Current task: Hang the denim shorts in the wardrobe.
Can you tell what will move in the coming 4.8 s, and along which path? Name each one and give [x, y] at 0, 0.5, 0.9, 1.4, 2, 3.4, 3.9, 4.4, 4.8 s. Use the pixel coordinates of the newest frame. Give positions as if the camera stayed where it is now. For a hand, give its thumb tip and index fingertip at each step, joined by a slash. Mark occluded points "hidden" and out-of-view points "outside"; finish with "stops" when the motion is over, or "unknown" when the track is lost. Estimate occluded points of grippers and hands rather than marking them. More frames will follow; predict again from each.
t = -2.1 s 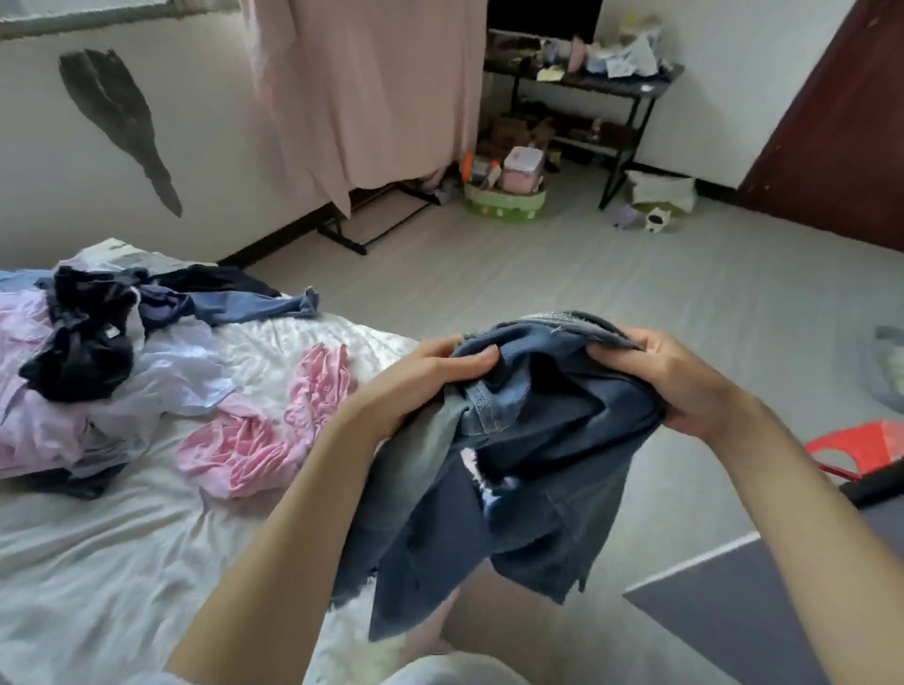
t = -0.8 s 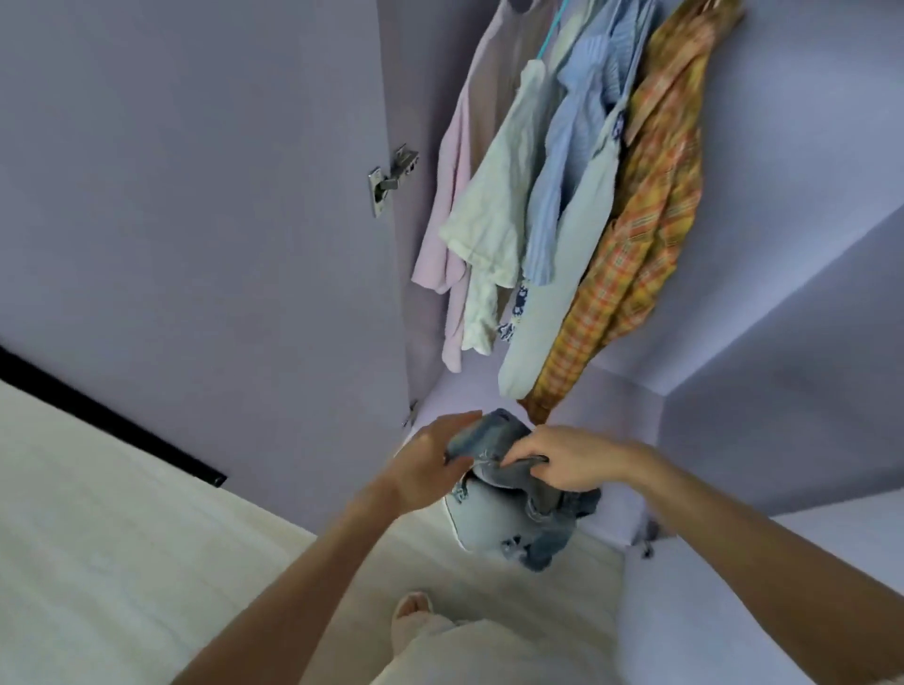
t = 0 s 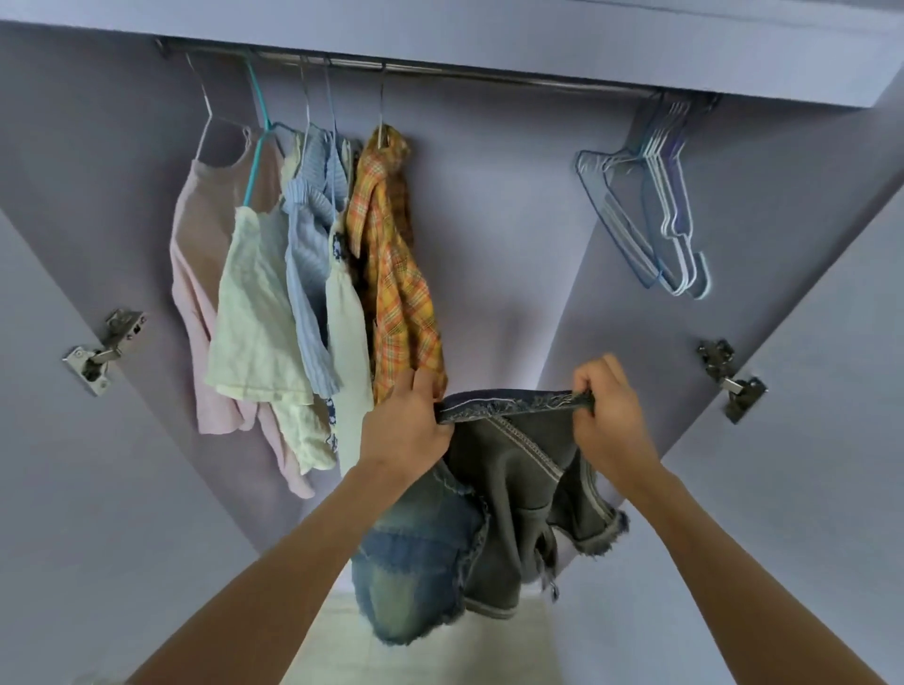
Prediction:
frayed denim garment: [480, 501] [495, 403] [470, 375] [444, 407] [415, 481] [407, 458] [387, 457] [364, 455] [321, 442]
blue wire hanger: [621, 212] [631, 214] [618, 196] [627, 197] [569, 397] [486, 439] [466, 412] [458, 409] [388, 376]
left hand: [446, 408]/[434, 386] [501, 268]/[502, 282] [494, 255]/[500, 262] [448, 276]/[430, 287] [421, 344]/[430, 360] [402, 367]/[414, 331] [407, 352]/[394, 342] [400, 349]/[365, 332] [305, 316]/[292, 315]
right hand: [590, 410]/[576, 395] [664, 279]/[670, 263] [645, 243]/[635, 250] [627, 283]/[613, 278] [613, 385]/[595, 394] [475, 367]/[476, 408] [464, 384]/[445, 355] [411, 373]/[408, 376] [476, 365]/[462, 348]

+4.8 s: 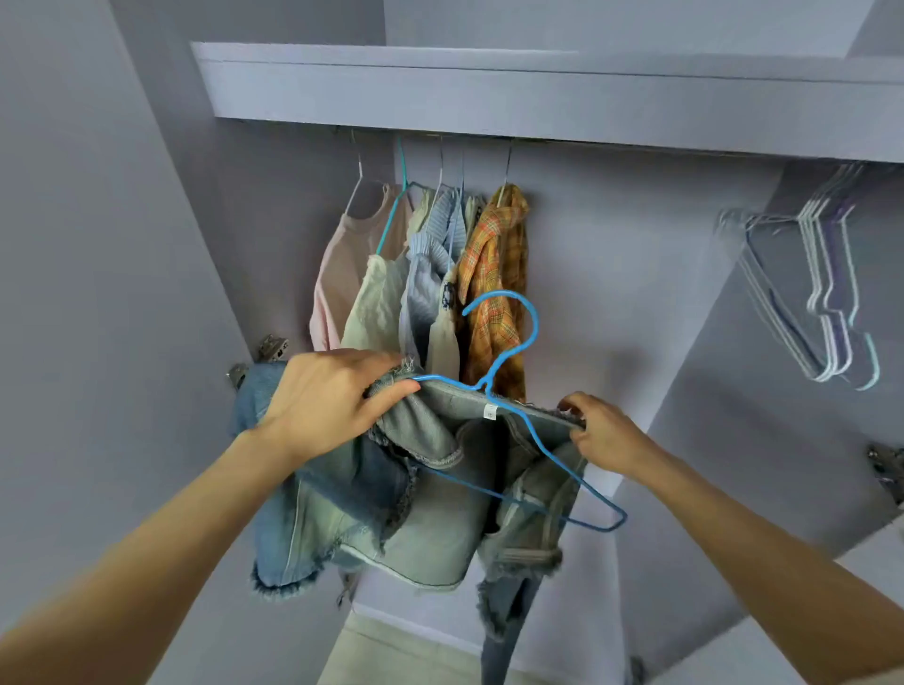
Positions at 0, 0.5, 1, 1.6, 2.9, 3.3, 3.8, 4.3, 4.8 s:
frayed denim garment: [410, 487] [446, 450] [435, 455] [483, 495] [552, 525] [602, 493] [648, 563] [711, 532] [557, 400]
blue wire hanger: [480, 431] [447, 372] [477, 376] [460, 416] [564, 431] [610, 387] [686, 478] [714, 408] [568, 288]
orange plaid shirt: [494, 282] [494, 282] [494, 282] [494, 282] [494, 282] [494, 282] [494, 282] [524, 347] [481, 334]
left hand: [416, 373]/[402, 365] [377, 371]/[352, 373] [412, 355]/[387, 351] [313, 398]/[329, 383] [463, 364]/[464, 387] [553, 396]/[506, 389] [576, 498]/[588, 471] [501, 304]/[487, 261] [478, 271]/[472, 252]
right hand: [570, 430]/[556, 410] [602, 343]/[596, 325] [573, 412]/[567, 378] [600, 431]/[565, 404] [710, 463]/[717, 500] [739, 451]/[753, 497] [826, 557]/[830, 587] [798, 519]/[782, 548] [614, 344]/[613, 353]

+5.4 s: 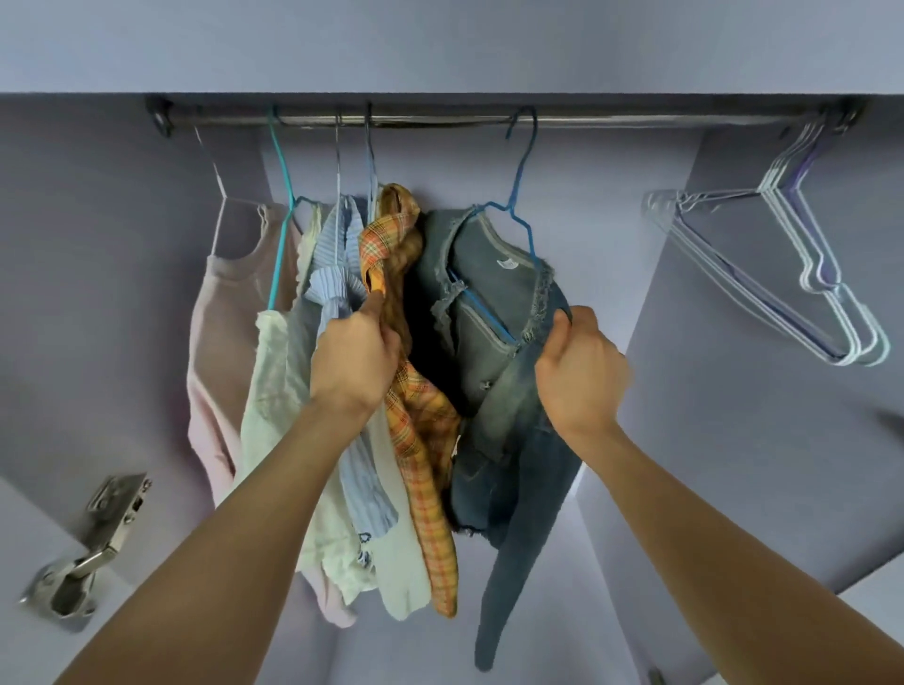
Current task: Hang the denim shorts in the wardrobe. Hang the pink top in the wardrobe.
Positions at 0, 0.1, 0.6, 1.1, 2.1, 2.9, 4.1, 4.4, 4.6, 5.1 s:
frayed denim garment: [494, 388] [519, 403] [548, 412] [475, 410] [461, 386] stops
blue wire hanger: [506, 247] [534, 267] [529, 230] [473, 223] hidden hidden hidden hidden [452, 214] [452, 214]
orange plaid shirt: [407, 388] [409, 389] [426, 406] [411, 397] [386, 352] stops
left hand: [378, 323]/[378, 290] [378, 323]/[377, 298] [392, 319]/[392, 310] [397, 329]/[391, 281] outside unknown
right hand: [569, 313]/[568, 323] [605, 343]/[604, 350] [581, 313]/[580, 325] [478, 294]/[487, 301] outside unknown

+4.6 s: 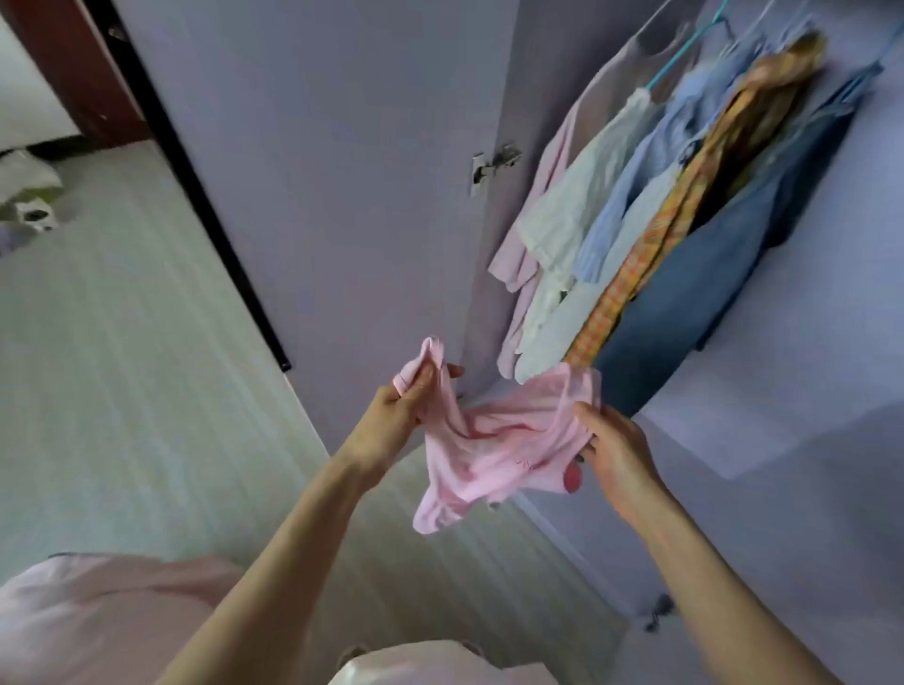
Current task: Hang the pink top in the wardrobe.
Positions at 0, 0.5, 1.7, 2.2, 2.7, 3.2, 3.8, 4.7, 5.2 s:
pink sleeveless top: [501, 445] [666, 388] [862, 316] [823, 352] [784, 362] [724, 396] [664, 394] [626, 317] [606, 359]
white notched hanger: hidden hidden hidden outside outside [849, 401] [810, 362] [706, 296] [739, 316]
left hand: [438, 361]/[468, 373] [591, 268]/[563, 296] outside outside outside [785, 289]/[739, 299] [750, 281]/[770, 284] [689, 192]/[681, 223] [563, 200]/[583, 198]
right hand: [570, 411]/[561, 414] [892, 412]/[872, 418] outside outside outside [854, 430]/[853, 443] [888, 386]/[876, 396] [773, 300]/[742, 320] [840, 286]/[814, 310]

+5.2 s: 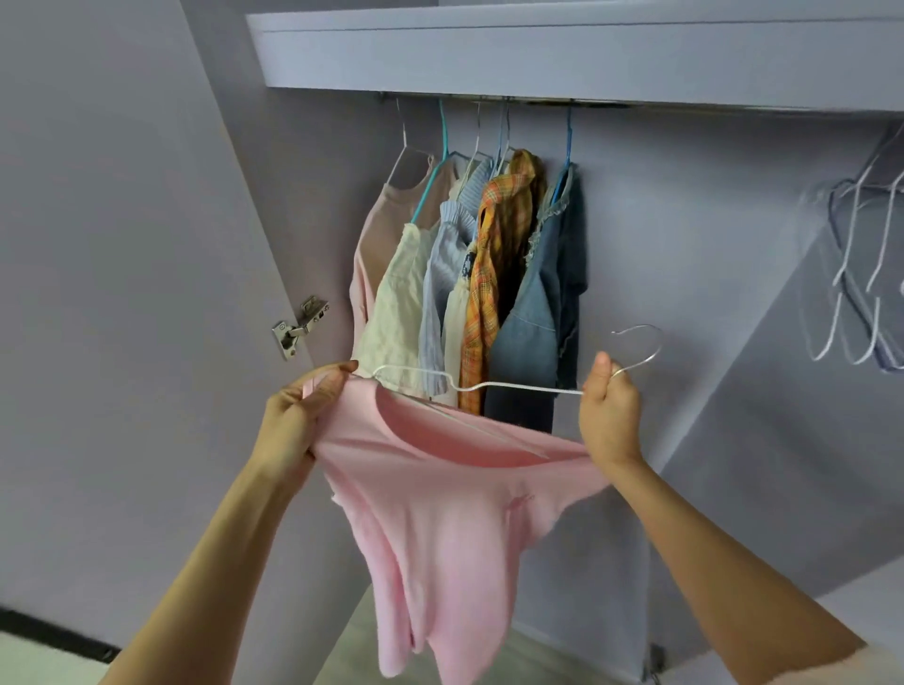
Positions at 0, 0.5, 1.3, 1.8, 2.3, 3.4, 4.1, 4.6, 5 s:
pink sleeveless top: [445, 516] [430, 491] [503, 507] [496, 500] [589, 567] [646, 520] [630, 464] [605, 310] [577, 337]
white notched hanger: [544, 410] [528, 404] [530, 402] [523, 404] [613, 466] [738, 387] [683, 311] [620, 192] [589, 201]
left hand: [341, 373]/[357, 367] [317, 367]/[331, 354] [416, 400]/[416, 370] [410, 405]/[416, 403] [503, 399]/[504, 376] [636, 310]/[629, 316] [556, 286]/[554, 248] [523, 259]/[537, 235] [504, 260]/[519, 247]
right hand: [603, 356]/[591, 389] [573, 340]/[563, 369] [533, 333]/[538, 366] [642, 426]/[629, 418] [764, 501]/[747, 505] [877, 519]/[864, 517] [762, 403]/[742, 417] [650, 241]/[647, 252] [610, 239]/[596, 253]

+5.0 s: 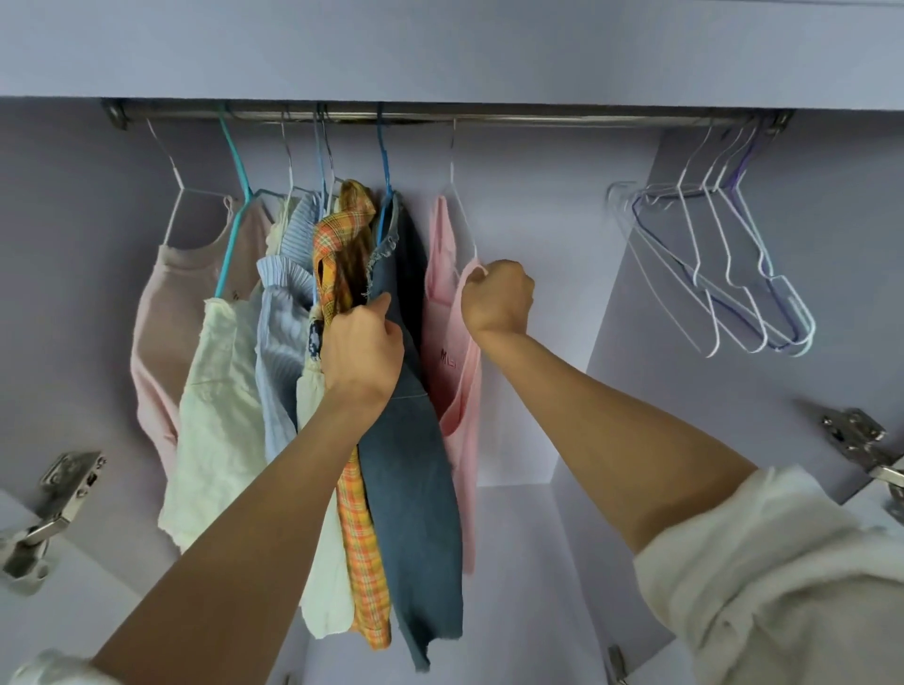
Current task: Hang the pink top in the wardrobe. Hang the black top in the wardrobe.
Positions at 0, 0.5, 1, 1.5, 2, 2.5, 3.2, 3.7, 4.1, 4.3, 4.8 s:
left hand: [372, 323]/[383, 300] [405, 383]/[383, 320] outside unknown
right hand: [490, 273]/[484, 293] [472, 365]/[489, 307] outside unknown

